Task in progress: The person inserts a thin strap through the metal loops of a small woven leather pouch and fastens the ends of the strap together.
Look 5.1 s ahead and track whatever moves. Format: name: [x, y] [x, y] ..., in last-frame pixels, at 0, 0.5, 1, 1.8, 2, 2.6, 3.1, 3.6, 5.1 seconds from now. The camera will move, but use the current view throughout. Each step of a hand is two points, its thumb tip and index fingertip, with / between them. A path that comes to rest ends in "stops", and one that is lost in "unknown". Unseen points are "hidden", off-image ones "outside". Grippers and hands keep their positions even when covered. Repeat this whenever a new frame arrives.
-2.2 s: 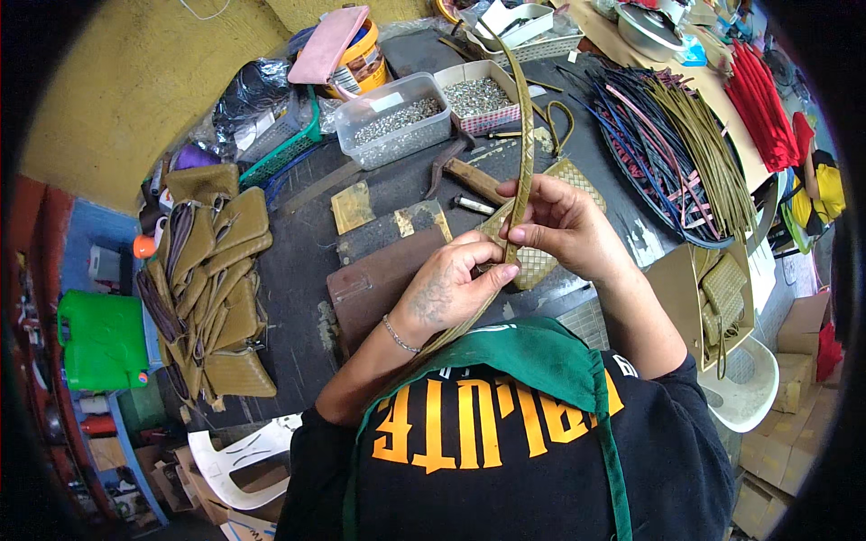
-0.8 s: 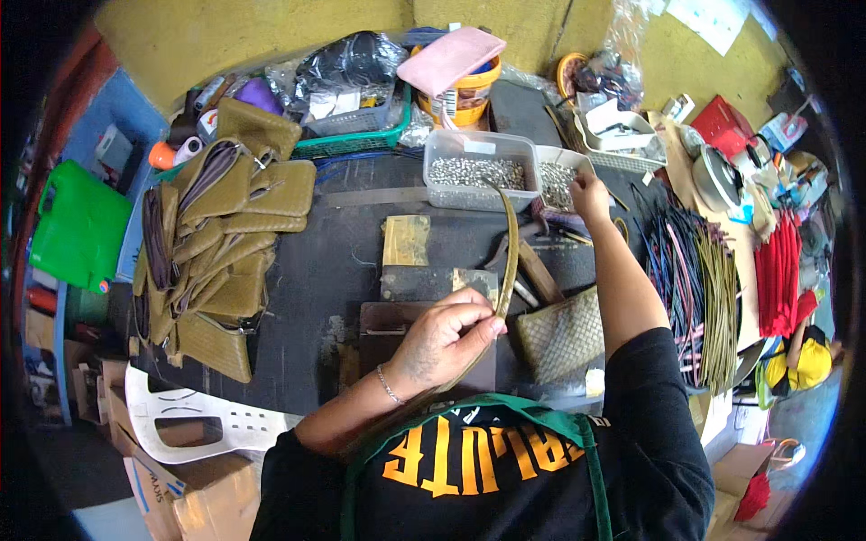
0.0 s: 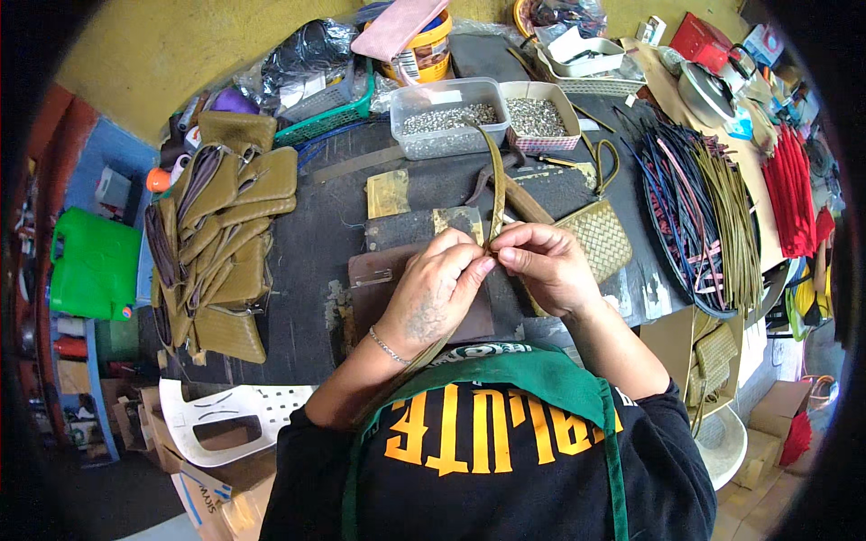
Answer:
thin olive leather strap: [498, 183] [499, 183] [518, 180] [568, 224] [609, 205] [661, 292] [652, 326] [646, 338] [655, 248]
left hand: [490, 265]/[481, 259] [484, 268]/[480, 261] [492, 273]/[487, 267] [532, 337]/[526, 328] [513, 315]/[507, 308] [483, 297]/[485, 287] [481, 308]/[484, 300] [482, 315]/[480, 302] [496, 308]/[496, 281]
right hand: [506, 254]/[498, 246] [499, 262]/[496, 253] [505, 262]/[514, 246] [528, 152]/[528, 144] [540, 160]/[532, 156] [525, 276]/[540, 261] [519, 302]/[533, 284] [516, 305]/[527, 291] [514, 291]/[521, 272]

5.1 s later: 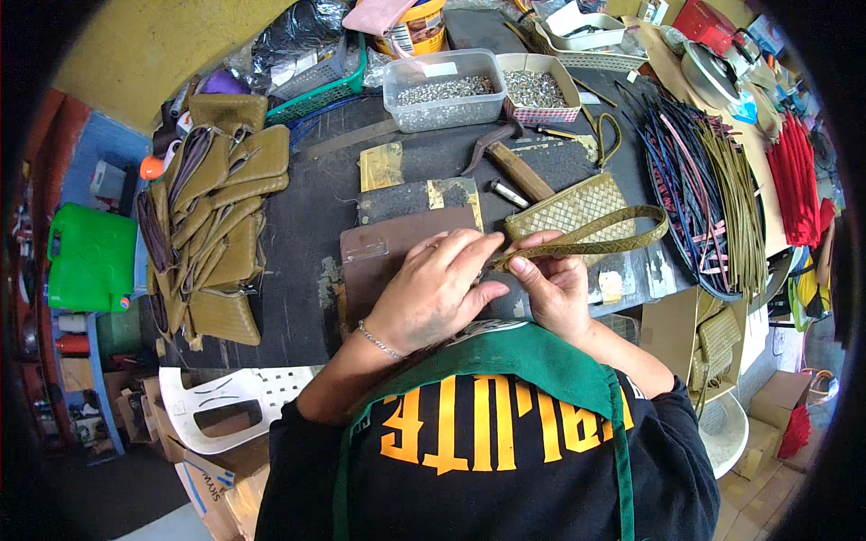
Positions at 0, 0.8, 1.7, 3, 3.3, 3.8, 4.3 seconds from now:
thin olive leather strap: [662, 220] [674, 295] [635, 372] [625, 272] [602, 243] [628, 276] [640, 283]
olive woven leather pouch: hidden hidden hidden [363, 246] [362, 251] [379, 246] [382, 231]
left hand: [494, 281]/[493, 252] [493, 284]/[488, 272] [504, 301]/[505, 279] [444, 280]/[443, 265] [445, 271]/[443, 255] [456, 277]/[459, 263] [465, 271]/[467, 260]
right hand: [512, 264]/[519, 243] [506, 283]/[523, 263] [520, 299]/[533, 286] [465, 100]/[467, 97] [461, 120]/[462, 117] [461, 91]/[464, 89] [484, 227]/[478, 218]

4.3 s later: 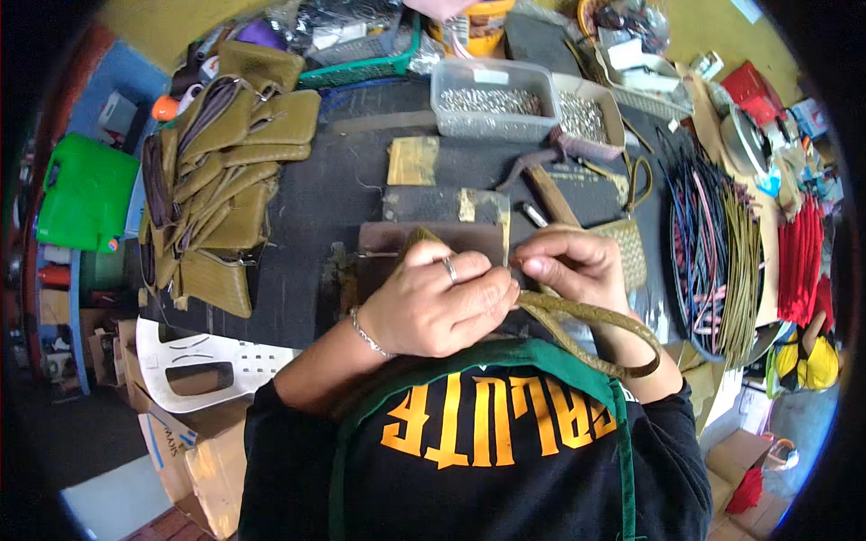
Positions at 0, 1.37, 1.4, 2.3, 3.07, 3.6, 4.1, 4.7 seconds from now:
thin olive leather strap: [654, 352] [693, 314] [695, 313] [688, 303] [682, 328] [674, 298] [664, 292] [655, 237]
olive woven leather pouch: [421, 245] [437, 361] [437, 361] hidden hidden hidden hidden [423, 360]
left hand: [495, 302]/[502, 294] [505, 328]/[511, 304] [509, 332]/[515, 292] [531, 325]/[538, 288] [519, 321]/[521, 298] [516, 332]/[513, 269] [512, 317]/[507, 282] [504, 303]/[501, 283]
right hand: [523, 264]/[519, 254] [521, 316]/[529, 299] [522, 316]/[529, 299] [533, 317]/[533, 293] [535, 318]/[544, 285] [511, 301]/[513, 294] [515, 298]/[514, 287] [551, 276]/[545, 260]

